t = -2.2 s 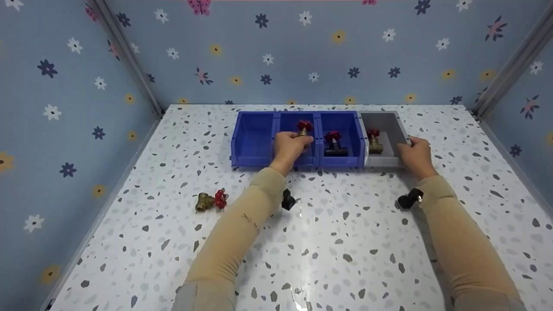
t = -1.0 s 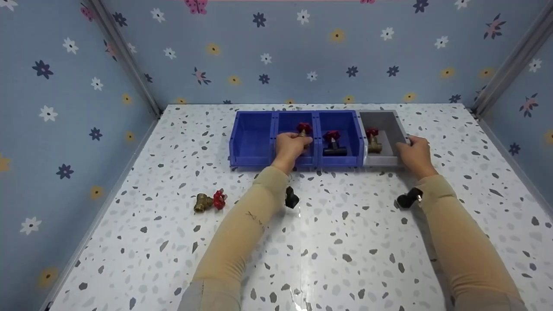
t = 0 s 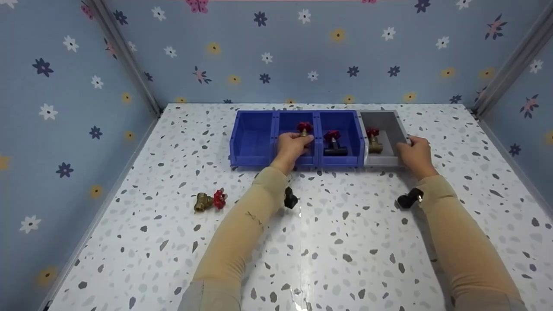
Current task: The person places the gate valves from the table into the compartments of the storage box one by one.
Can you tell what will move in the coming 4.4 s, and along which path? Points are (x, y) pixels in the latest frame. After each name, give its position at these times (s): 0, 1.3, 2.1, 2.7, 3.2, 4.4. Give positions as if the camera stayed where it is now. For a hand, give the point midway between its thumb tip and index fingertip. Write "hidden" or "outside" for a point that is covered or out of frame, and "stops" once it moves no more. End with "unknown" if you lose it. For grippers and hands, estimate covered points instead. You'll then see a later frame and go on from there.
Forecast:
brass gate valve with red handwheel: (304, 134) (306, 138) (307, 140) (307, 142) (304, 147) (299, 145)

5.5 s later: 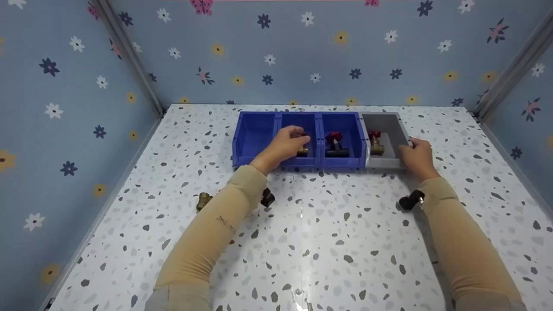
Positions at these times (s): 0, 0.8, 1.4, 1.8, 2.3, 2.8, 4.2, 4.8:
left hand: (300, 131) (290, 132) (283, 133) (275, 136) (262, 139) (255, 140) (231, 155) (221, 167)

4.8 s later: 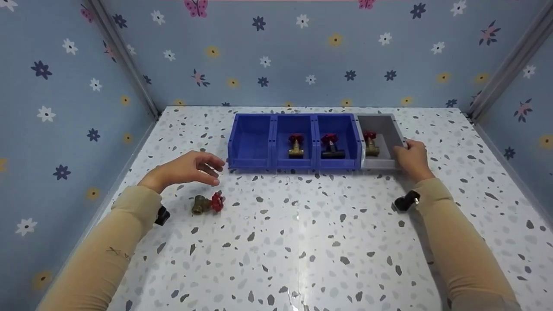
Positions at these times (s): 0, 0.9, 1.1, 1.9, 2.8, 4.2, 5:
brass gate valve with red handwheel: (207, 204) (207, 204) (209, 204) (209, 203) (208, 204) (211, 202) (220, 187)
left hand: (216, 170) (204, 192) (203, 196) (197, 204) (196, 205) (199, 206) (212, 192)

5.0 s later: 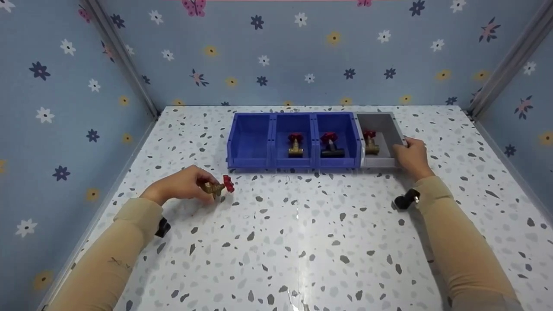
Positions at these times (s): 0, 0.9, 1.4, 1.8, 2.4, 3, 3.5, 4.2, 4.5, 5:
brass gate valve with red handwheel: (219, 187) (219, 171) (221, 163) (222, 157) (222, 148) (224, 142) (227, 137) (233, 134) (236, 132) (241, 130)
left hand: (211, 191) (214, 176) (217, 168) (218, 162) (220, 153) (221, 147) (224, 141) (232, 137) (235, 135) (240, 134)

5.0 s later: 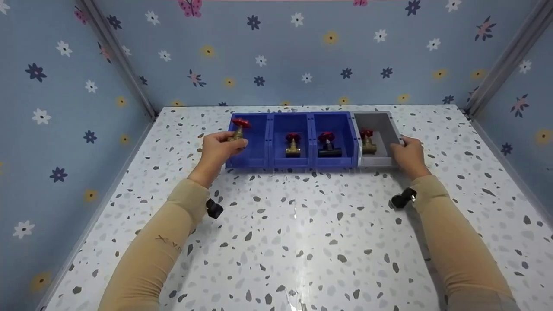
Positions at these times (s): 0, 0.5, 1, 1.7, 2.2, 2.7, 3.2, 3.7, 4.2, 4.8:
brass gate valve with red handwheel: (239, 130) (242, 128) (246, 127) (249, 125) (252, 125) (252, 125) (251, 127) (253, 128) (255, 130) (255, 133)
left hand: (238, 134) (240, 130) (243, 127) (248, 126) (249, 124) (250, 124) (249, 123) (250, 124) (250, 126) (250, 130)

